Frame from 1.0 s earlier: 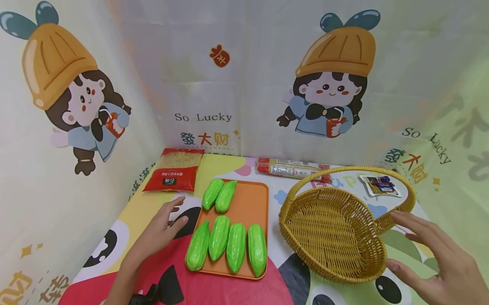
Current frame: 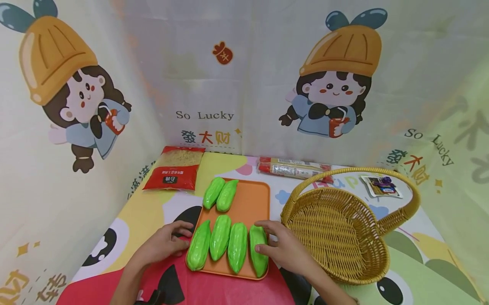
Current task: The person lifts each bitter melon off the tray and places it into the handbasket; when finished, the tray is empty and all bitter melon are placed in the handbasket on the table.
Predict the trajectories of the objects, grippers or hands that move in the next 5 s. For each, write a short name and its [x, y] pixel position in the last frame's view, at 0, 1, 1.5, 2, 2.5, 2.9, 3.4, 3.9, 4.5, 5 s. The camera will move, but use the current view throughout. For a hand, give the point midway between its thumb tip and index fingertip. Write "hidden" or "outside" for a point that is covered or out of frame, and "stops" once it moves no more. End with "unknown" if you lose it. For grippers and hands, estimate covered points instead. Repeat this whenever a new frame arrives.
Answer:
green bitter melon: [258, 251] [255, 250] [254, 250] [271, 255] [320, 236] [321, 218] [310, 224] [307, 228] stops
left hand: [190, 238] [191, 241] [192, 241] [191, 241] [191, 241] [190, 244] [190, 248] stops
right hand: [254, 238] [249, 240] [249, 240] [271, 243] [320, 225] [322, 208] [312, 215] [306, 220] [306, 220] [310, 219]

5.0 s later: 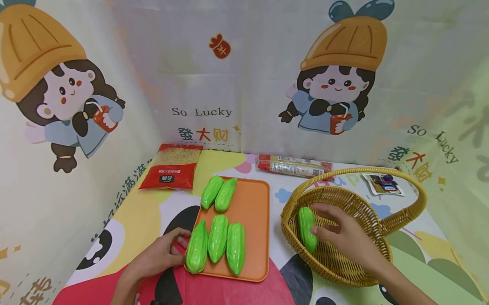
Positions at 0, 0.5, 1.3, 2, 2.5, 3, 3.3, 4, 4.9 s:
green bitter melon: [235, 248] [235, 248] [235, 249] [237, 249] [261, 245] [314, 241] [332, 233] [328, 232] [325, 235]
right hand: [311, 220] [256, 240] [231, 239] [234, 239] [263, 233] [320, 232] [336, 224] [329, 224] [326, 227]

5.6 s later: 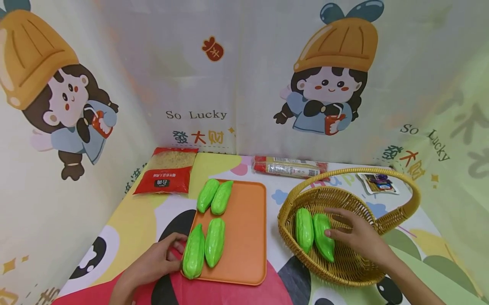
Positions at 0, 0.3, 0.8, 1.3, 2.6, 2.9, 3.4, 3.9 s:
green bitter melon: [215, 242] [215, 242] [215, 242] [215, 241] [215, 241] [224, 243] [281, 248] [337, 246]
right hand: [325, 223] [303, 237] [239, 233] [216, 229] [212, 233] [222, 232] [282, 238] [342, 234]

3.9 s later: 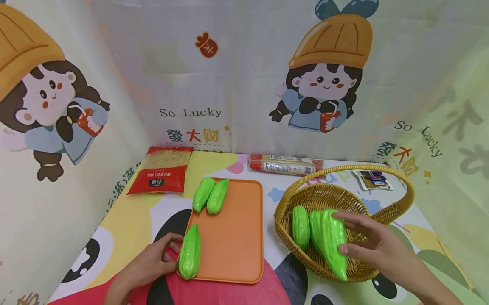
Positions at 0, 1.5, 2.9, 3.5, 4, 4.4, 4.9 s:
green bitter melon: [334, 243] [340, 237] [341, 237] [339, 233] stops
right hand: [338, 232] [338, 228] [337, 226] [292, 238] [215, 240] [188, 246] [182, 250]

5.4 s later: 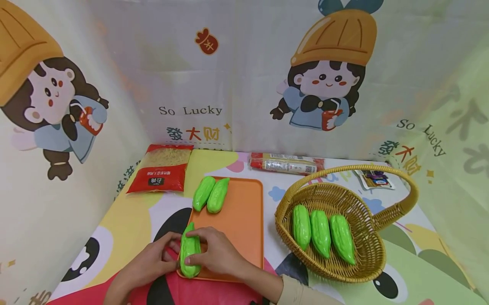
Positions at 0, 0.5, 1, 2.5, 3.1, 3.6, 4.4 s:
green bitter melon: [190, 252] [191, 250] [214, 245] [319, 226] [316, 225] stops
right hand: [182, 251] [182, 248] [210, 243] [319, 220] [315, 222] stops

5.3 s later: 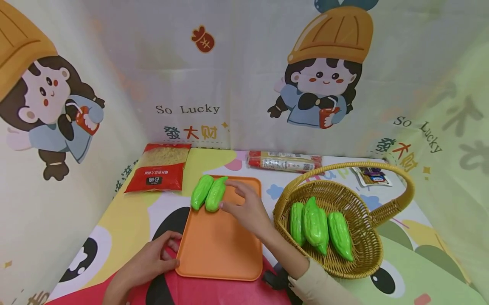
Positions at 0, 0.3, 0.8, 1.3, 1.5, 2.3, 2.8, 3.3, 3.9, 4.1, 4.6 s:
green bitter melon: [215, 195] [215, 195] [215, 195] [215, 196] [215, 195] [213, 200] [252, 228] [313, 235] [346, 227] [340, 228] [336, 229]
right hand: [220, 195] [215, 185] [212, 186] [212, 188] [212, 188] [210, 192] [250, 220] [314, 229] [348, 218] [342, 219] [337, 221]

